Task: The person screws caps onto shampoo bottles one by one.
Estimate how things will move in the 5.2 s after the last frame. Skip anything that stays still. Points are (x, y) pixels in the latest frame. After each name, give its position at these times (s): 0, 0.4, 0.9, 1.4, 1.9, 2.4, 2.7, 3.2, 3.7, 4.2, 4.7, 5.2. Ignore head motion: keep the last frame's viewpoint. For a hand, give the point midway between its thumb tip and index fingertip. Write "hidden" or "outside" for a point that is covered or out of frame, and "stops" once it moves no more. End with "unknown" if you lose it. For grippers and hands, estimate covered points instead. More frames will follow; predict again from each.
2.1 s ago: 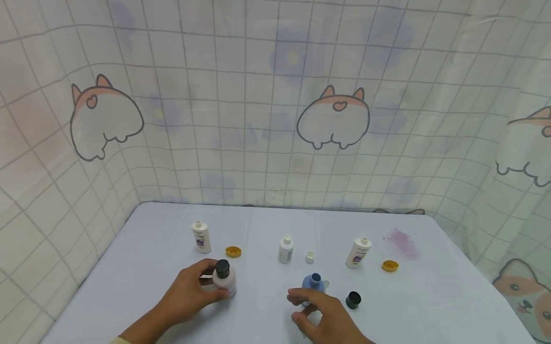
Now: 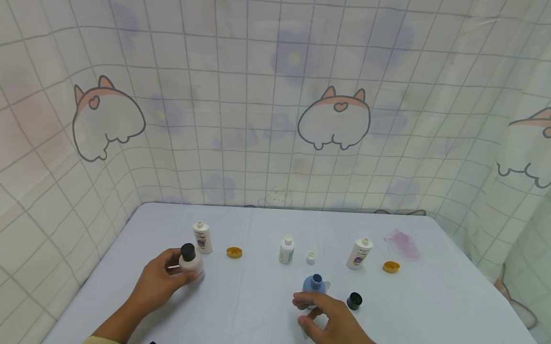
pink bottle with black cap: (192, 263) (186, 262) (181, 260) (175, 259) stops
left hand: (195, 259) (190, 257) (184, 255) (179, 254) (177, 254) (176, 254) (175, 253) (174, 246) (195, 255) (228, 267) (253, 275) (266, 279)
right hand: (294, 305) (295, 305) (294, 305) (295, 304) (295, 305) (295, 304) (297, 304) (302, 302) (306, 302) (309, 301) (315, 300) (321, 300)

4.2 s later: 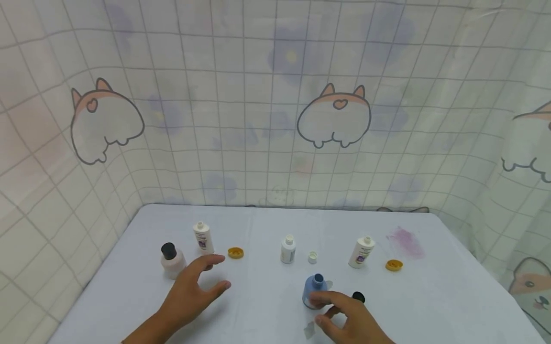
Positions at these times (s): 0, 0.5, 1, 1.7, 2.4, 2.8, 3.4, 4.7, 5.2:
left hand: (229, 268) (254, 276) (267, 280) (284, 285) (296, 288) (301, 287) (309, 286) (316, 284) (316, 285)
right hand: (311, 301) (316, 300) (323, 300) (332, 297) (340, 295) (345, 292) (349, 290) (351, 294) (349, 297)

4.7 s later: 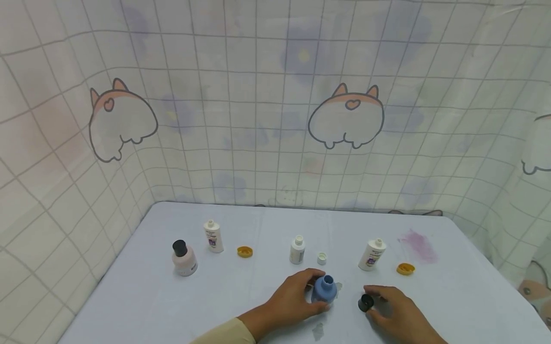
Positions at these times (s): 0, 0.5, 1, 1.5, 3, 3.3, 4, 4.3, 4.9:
blue bottle: (325, 290) (324, 291) (319, 292) (316, 294) (307, 296) stops
black bottle cap: (366, 303) (363, 303) (353, 297) (348, 296) (333, 290) (331, 290) (325, 289) stops
left hand: (325, 285) (325, 286) (320, 287) (317, 288) (309, 291) stops
right hand: (361, 297) (359, 300) (348, 293) (342, 290) (329, 288) (326, 287) (320, 286) (319, 285) (316, 281)

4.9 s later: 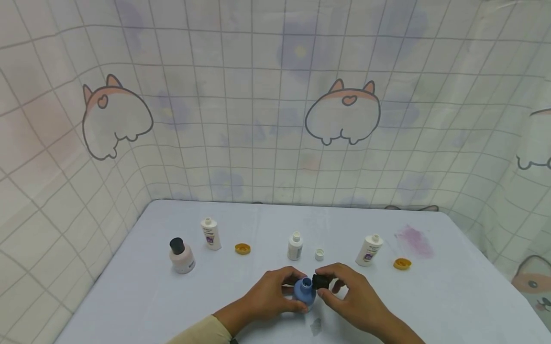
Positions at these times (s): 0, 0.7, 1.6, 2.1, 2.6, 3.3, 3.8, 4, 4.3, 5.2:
black bottle cap: (320, 282) (311, 279) stops
right hand: (314, 277) (305, 275) (302, 279) stops

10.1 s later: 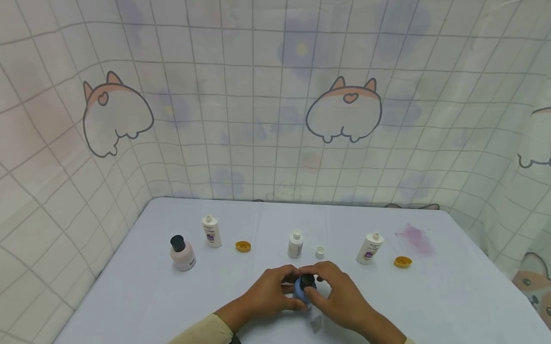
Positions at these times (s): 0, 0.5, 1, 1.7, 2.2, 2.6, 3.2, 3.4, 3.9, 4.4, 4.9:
blue bottle: (302, 290) (302, 290) (302, 291) (302, 290) (302, 291) (302, 291) (303, 291) (302, 289) (293, 287) (280, 284) (268, 280)
black bottle cap: (307, 281) (307, 279) (307, 281) (307, 281) (307, 282) (307, 282) (307, 280) (304, 279) (294, 277) (280, 273) (267, 268)
left hand: (304, 287) (304, 288) (304, 288) (304, 288) (304, 289) (304, 288) (306, 286) (303, 284) (294, 282) (282, 278) (270, 274)

